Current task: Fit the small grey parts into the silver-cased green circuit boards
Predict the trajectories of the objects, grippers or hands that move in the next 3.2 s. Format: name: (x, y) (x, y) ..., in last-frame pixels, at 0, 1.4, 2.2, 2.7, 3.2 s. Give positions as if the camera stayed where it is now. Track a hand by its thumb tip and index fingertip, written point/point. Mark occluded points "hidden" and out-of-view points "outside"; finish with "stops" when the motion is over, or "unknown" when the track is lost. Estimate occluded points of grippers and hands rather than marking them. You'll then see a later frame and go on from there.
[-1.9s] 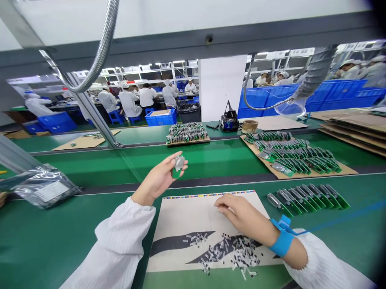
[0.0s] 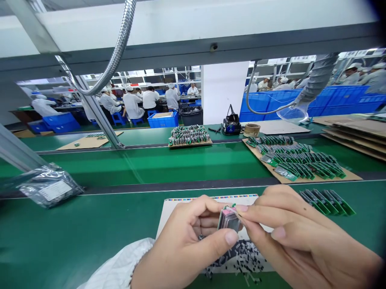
left hand: (238, 237)/(235, 223) (237, 234)/(237, 219) (239, 240)/(242, 222) (237, 246)/(245, 235) (237, 241)/(235, 221)
right hand: (257, 219)/(264, 238) (248, 219)/(270, 210) (244, 212)/(260, 216) (241, 217)/(260, 223) (235, 228)/(238, 217)

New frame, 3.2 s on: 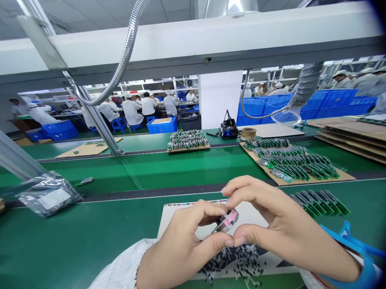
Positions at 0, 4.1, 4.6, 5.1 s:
silver-cased green circuit board: (227, 222) (351, 210) stops
right hand: (230, 227)/(232, 216) (373, 184)/(380, 198) (236, 241)/(240, 240) (229, 240)/(229, 248)

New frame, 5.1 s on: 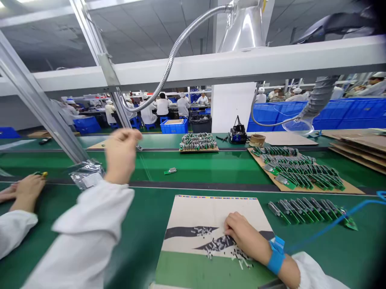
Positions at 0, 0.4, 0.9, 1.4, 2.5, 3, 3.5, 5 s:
silver-cased green circuit board: (171, 171) (177, 168) (190, 162) (240, 224) (244, 237) (243, 235) (244, 233) hidden
small grey part: hidden hidden (232, 185) (265, 216) (247, 222) (244, 220) hidden hidden
left hand: (150, 143)/(151, 143) (179, 168)/(177, 166) (197, 163)/(194, 160) (243, 230)/(236, 224) (245, 245)/(251, 236) (246, 244)/(251, 240) (245, 242)/(248, 236) (171, 168)/(172, 168)
right hand: (228, 228)/(228, 234) (228, 221)/(227, 230) (240, 186)/(236, 188) (275, 228)/(268, 233) (273, 242)/(270, 255) (269, 240)/(260, 244) (259, 223)/(272, 220) unknown

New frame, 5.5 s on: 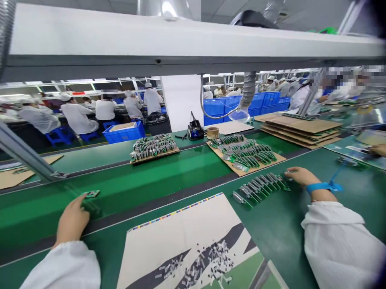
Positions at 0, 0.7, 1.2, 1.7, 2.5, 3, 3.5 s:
silver-cased green circuit board: (92, 194) (92, 194) (117, 191) (126, 173) (179, 201) (187, 213) (191, 219)
small grey part: hidden hidden hidden hidden (182, 210) (185, 199) (178, 213)
left hand: (97, 198)/(103, 193) (113, 197)/(113, 189) (117, 192)/(116, 188) (123, 174)/(124, 173) (175, 196)/(173, 191) (179, 208)/(186, 202) (187, 232)/(180, 219)

